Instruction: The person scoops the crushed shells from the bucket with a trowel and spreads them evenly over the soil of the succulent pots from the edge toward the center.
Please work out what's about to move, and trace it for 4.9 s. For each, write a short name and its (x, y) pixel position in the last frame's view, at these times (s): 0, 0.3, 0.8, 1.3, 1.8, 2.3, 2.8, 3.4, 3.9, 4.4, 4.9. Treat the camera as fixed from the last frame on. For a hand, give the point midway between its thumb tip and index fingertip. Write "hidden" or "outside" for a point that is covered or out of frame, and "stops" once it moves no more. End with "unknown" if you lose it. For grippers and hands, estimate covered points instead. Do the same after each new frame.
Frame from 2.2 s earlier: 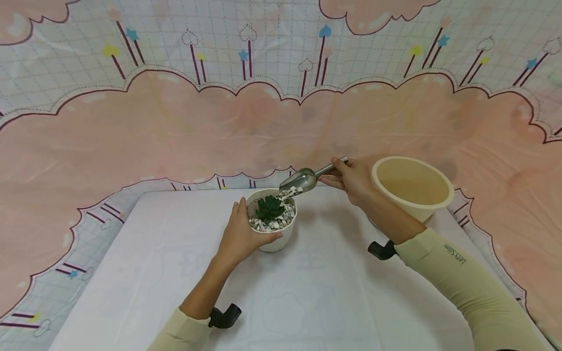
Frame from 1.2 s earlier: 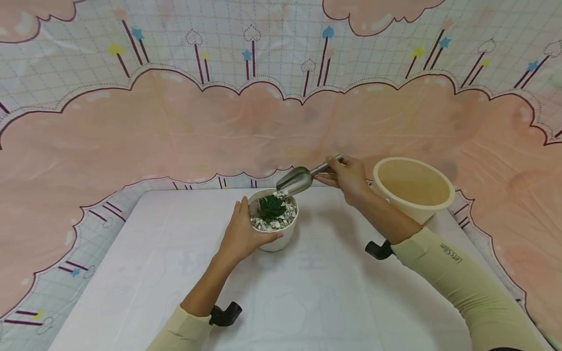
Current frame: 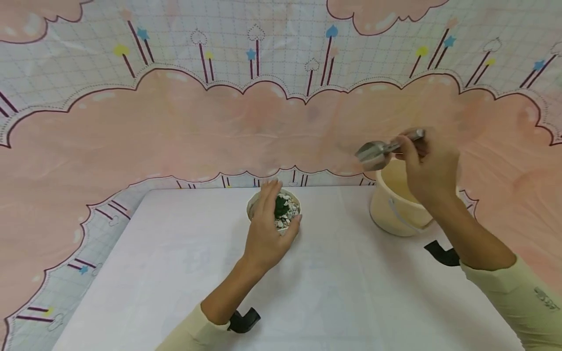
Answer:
metal trowel scoop: (380, 153) (412, 166) (416, 179) (413, 183) (409, 186) (413, 190) (420, 193) (423, 194) (419, 194) (415, 194) (413, 194)
left hand: (285, 199) (327, 199) (375, 195) (385, 192) stops
right hand: (392, 137) (420, 144) (419, 155) (408, 162) (403, 169) (407, 169) (415, 177) (422, 178) unknown

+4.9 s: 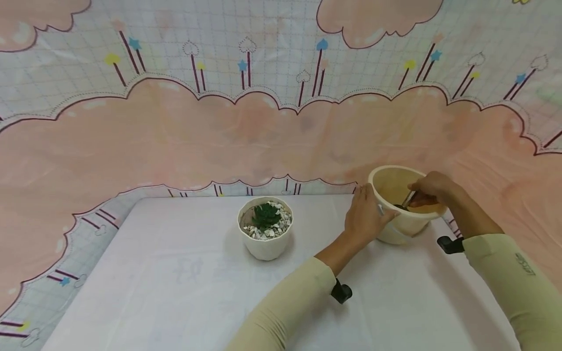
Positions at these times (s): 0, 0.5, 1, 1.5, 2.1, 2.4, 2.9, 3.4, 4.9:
metal trowel scoop: (405, 203) (400, 201) (400, 202) (399, 200) (401, 194) (401, 189) (406, 182) (417, 181) (399, 174)
left hand: (377, 196) (376, 196) (377, 197) (377, 197) (377, 197) (377, 197) (377, 197) (377, 196) (356, 188)
right hand: (401, 193) (394, 191) (395, 191) (398, 187) (410, 179) (415, 177) (427, 175) (439, 177) (418, 169)

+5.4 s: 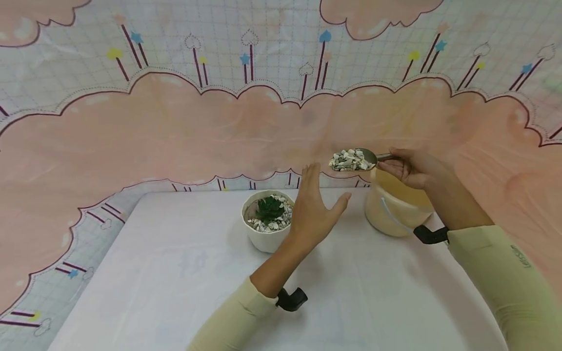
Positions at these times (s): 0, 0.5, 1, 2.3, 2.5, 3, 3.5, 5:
metal trowel scoop: (360, 160) (322, 169) (306, 186) stops
left hand: (326, 177) (273, 199) (256, 214) stops
right hand: (381, 151) (341, 159) (325, 174) (323, 172) stops

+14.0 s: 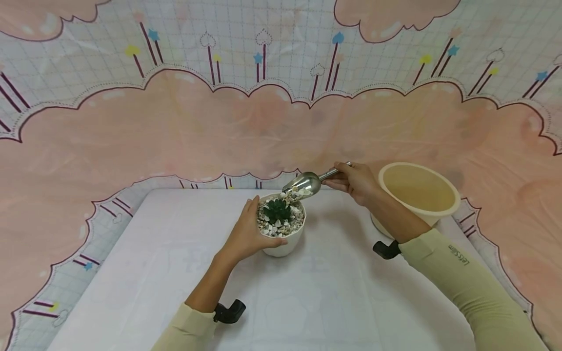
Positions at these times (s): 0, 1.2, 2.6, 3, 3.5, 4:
metal trowel scoop: (307, 183) (311, 182) (311, 182) (319, 183) (315, 183) (301, 182)

